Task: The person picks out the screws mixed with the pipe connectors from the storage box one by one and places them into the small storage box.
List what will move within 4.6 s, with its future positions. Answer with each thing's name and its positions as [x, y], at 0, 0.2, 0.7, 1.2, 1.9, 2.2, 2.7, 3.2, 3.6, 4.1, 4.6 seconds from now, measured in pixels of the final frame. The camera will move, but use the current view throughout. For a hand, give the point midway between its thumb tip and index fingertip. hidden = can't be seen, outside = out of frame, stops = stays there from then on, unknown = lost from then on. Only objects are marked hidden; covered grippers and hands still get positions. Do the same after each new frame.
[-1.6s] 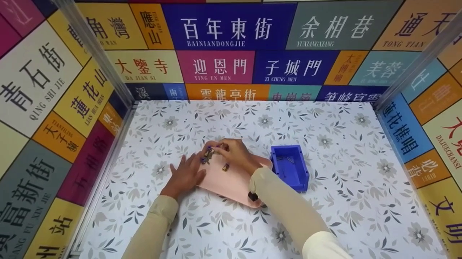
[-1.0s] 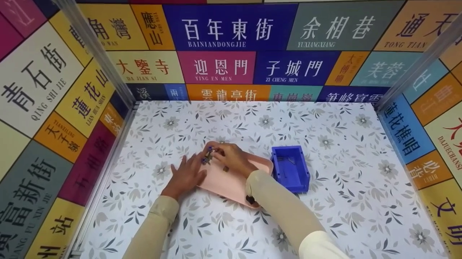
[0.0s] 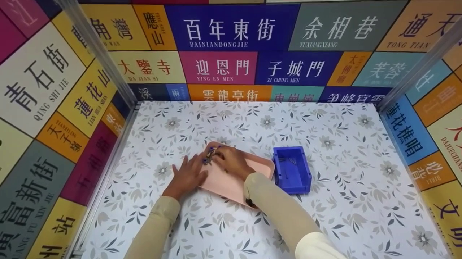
small dark metal screw: hidden hidden hidden hidden hidden hidden [217, 153] [224, 145] [239, 141] [261, 139] [282, 140]
right hand: [218, 152] [219, 154] [220, 154] [219, 155] [218, 154] [220, 154] [224, 150] [231, 143] [244, 139] [268, 135] [288, 138]

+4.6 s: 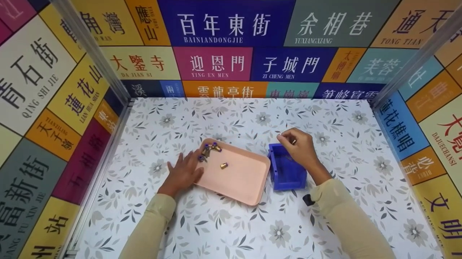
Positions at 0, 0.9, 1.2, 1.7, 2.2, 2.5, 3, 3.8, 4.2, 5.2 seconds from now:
small dark metal screw: [278, 136] [293, 144] [292, 146] [292, 147] [291, 148] hidden hidden hidden hidden hidden
right hand: [284, 134] [300, 142] [300, 144] [299, 145] [299, 146] [295, 144] [272, 144] [235, 141] [227, 142] [217, 144]

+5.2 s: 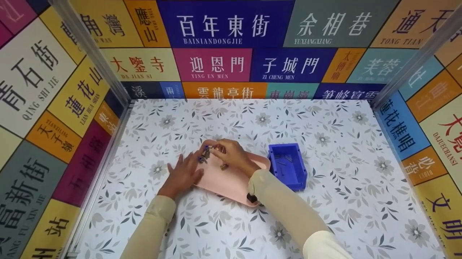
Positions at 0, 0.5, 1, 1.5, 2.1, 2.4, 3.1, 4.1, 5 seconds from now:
small dark metal screw: hidden hidden hidden hidden hidden hidden [214, 151] [220, 142] [251, 138]
right hand: [217, 145] [214, 147] [215, 149] [215, 150] [216, 152] [217, 151] [221, 147] [228, 142] [256, 136]

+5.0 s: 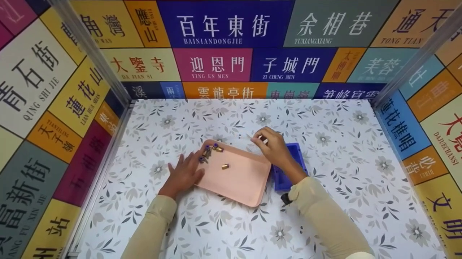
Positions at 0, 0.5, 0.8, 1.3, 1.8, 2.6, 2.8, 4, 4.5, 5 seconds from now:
small dark metal screw: [252, 138] [272, 138] [281, 140] [288, 144] [291, 147] [291, 148] [291, 149] hidden hidden hidden
right hand: [257, 136] [278, 135] [287, 137] [295, 142] [297, 143] [298, 145] [297, 145] [291, 142] [268, 137] [241, 135]

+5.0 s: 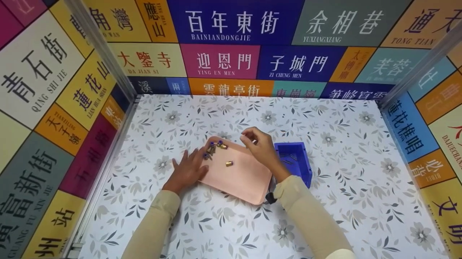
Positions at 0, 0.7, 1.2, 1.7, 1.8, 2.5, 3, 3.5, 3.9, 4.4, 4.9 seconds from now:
right hand: [246, 133] [225, 138] [220, 143] [217, 145] [217, 146] [218, 150] [217, 149] [219, 151] [220, 151] [220, 150] [221, 146]

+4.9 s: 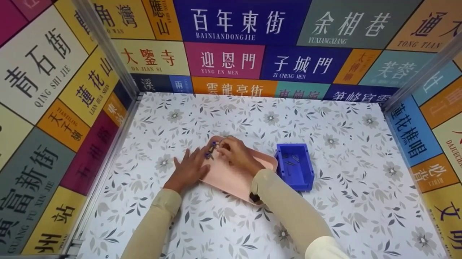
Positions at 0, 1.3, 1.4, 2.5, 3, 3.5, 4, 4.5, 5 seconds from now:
small dark metal screw: [217, 147] [242, 132] [246, 133] [290, 144] [294, 149] [294, 151] [292, 150] [288, 164] [288, 164]
right hand: [224, 146] [250, 130] [253, 130] [296, 142] [301, 146] [301, 148] [300, 149] [300, 149] [291, 149]

